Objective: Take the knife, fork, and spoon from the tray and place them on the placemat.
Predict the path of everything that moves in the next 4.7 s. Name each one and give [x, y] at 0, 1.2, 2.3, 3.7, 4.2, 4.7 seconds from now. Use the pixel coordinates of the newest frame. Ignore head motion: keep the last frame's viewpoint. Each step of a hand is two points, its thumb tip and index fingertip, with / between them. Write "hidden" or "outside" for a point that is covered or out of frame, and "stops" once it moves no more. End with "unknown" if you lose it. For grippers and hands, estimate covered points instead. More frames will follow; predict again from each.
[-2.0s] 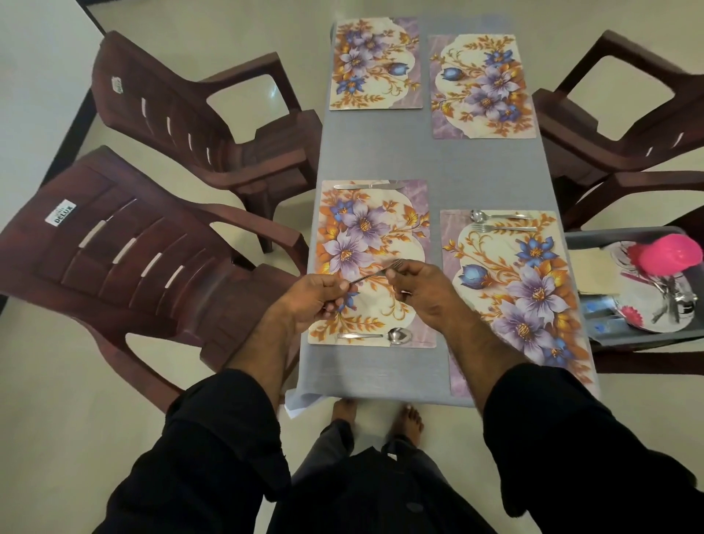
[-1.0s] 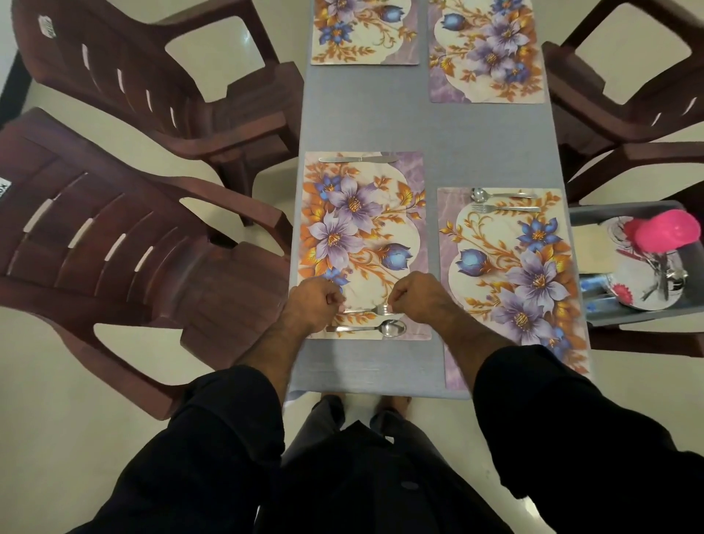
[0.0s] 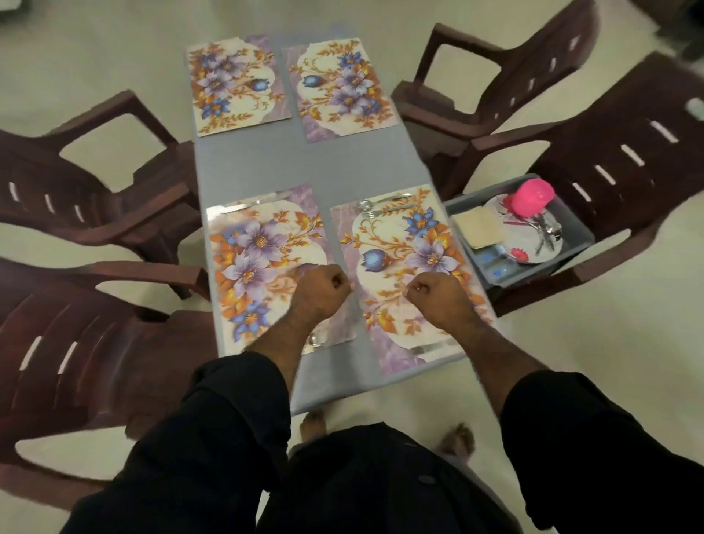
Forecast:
steel table knife: hidden hidden hidden [555, 216] [539, 389] outside
steel spoon: hidden hidden hidden [561, 207] [539, 373] outside
steel spoon: hidden hidden hidden [553, 230] [550, 420] outside
left hand: [349, 286]/[342, 291] [564, 235]/[557, 239] [543, 232]/[536, 241] [558, 248]/[564, 240] [559, 430]/[570, 436] outside
right hand: [410, 293]/[412, 296] [620, 234]/[627, 237] [544, 231]/[546, 234] [583, 219]/[579, 225] [562, 371]/[563, 379] outside

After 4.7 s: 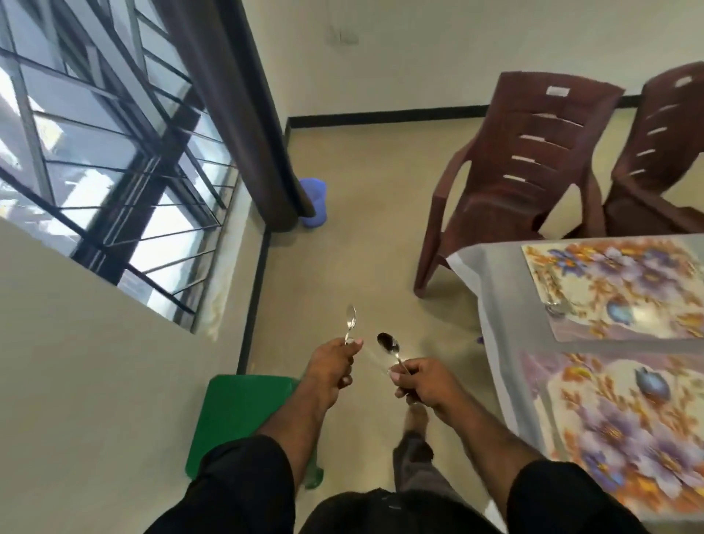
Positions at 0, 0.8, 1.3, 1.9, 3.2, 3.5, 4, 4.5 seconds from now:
steel table knife: [392, 367] [369, 178] [382, 109] [448, 42] [682, 16] outside outside outside
steel spoon: [396, 355] [388, 161] [402, 95] [473, 27] [691, 15] outside outside outside
steel spoon: [349, 328] [340, 161] [365, 93] [432, 32] [674, 5] outside outside outside
left hand: [362, 346]/[357, 351] [348, 173]/[348, 175] [367, 106]/[365, 104] [428, 43]/[430, 43] [666, 10]/[660, 15] outside outside outside
right hand: [392, 379]/[391, 378] [384, 171]/[386, 176] [397, 97]/[396, 108] [465, 33]/[463, 38] [686, 14]/[674, 19] outside outside outside

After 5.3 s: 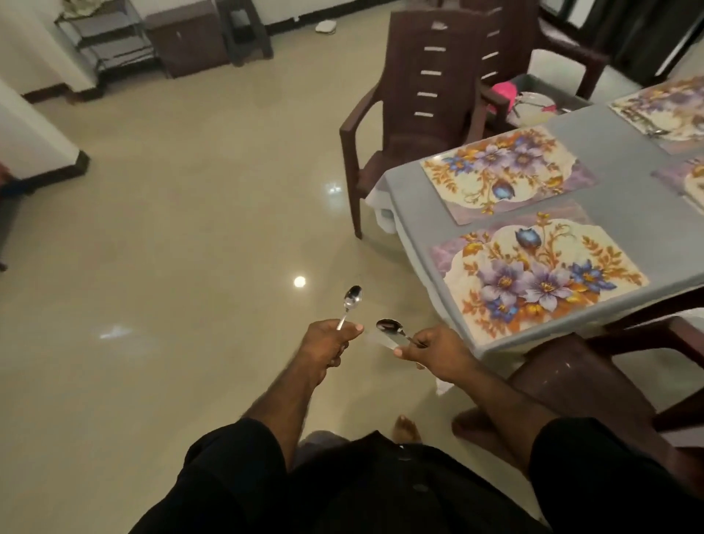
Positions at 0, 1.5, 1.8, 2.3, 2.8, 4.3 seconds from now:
steel table knife: [396, 347] [455, 289] [454, 289] [458, 296] stops
steel spoon: [404, 335] [491, 294] [491, 295] [503, 282] [555, 240] [610, 231]
steel spoon: [347, 309] [455, 248] [457, 248] [474, 228] [551, 213] [577, 206]
left hand: [362, 330]/[356, 336] [443, 264]/[436, 258] [443, 266]/[437, 258] [469, 243]/[458, 244] [535, 225]/[528, 226] [567, 208]/[567, 215]
right hand: [395, 354]/[426, 363] [475, 313]/[481, 311] [476, 313]/[481, 310] [499, 295]/[495, 295] [554, 255]/[556, 256] [628, 256]/[623, 263]

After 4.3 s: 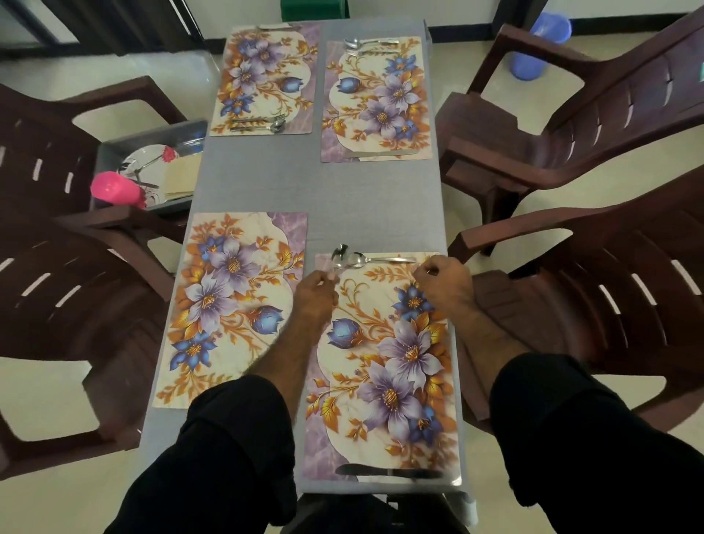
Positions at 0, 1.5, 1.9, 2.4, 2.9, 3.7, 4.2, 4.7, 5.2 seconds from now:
steel spoon: [333, 266] outside outside outside outside outside [84, 122] hidden hidden
left hand: [331, 278]/[338, 282] outside outside outside outside outside [71, 60]/[61, 57] [139, 128]/[136, 123] [154, 143]/[149, 137]
right hand: [417, 266]/[421, 274] outside outside outside outside outside [63, 121]/[74, 135] [119, 156]/[122, 156] [134, 161]/[138, 165]

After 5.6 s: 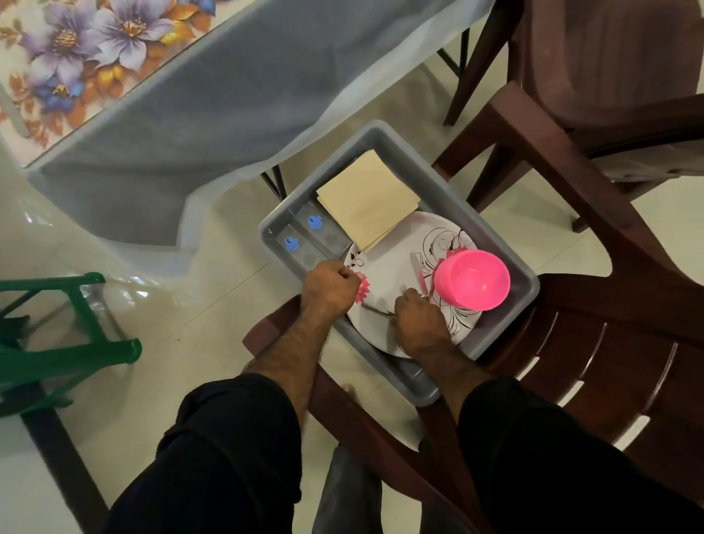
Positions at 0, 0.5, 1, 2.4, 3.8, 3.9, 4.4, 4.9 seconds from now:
steel fork: [382, 313] [422, 296] [428, 314] outside outside outside outside outside
left hand: [356, 273]/[353, 283] [354, 258]/[351, 269] [361, 275]/[361, 284] outside outside outside outside outside
right hand: [401, 324]/[404, 316] [417, 304]/[426, 305] [438, 319]/[440, 318] outside outside outside outside outside

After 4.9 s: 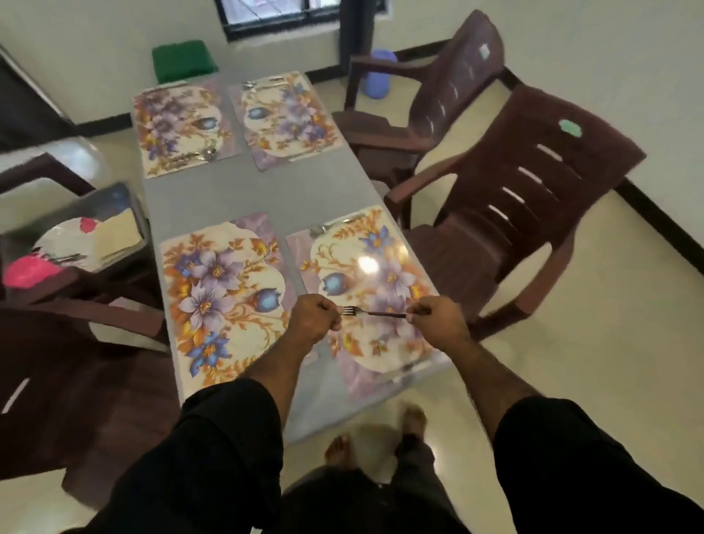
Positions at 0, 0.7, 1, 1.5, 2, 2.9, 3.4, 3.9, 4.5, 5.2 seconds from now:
steel fork: [377, 313] [347, 222] [346, 221] [348, 222] hidden hidden hidden hidden hidden hidden
left hand: [333, 318]/[334, 320] [319, 239]/[318, 246] [316, 239]/[316, 249] [244, 316]/[248, 324] outside outside outside outside outside outside
right hand: [411, 323]/[410, 321] [368, 220]/[372, 221] [367, 218]/[373, 220] [311, 256]/[317, 259] outside outside outside outside outside outside

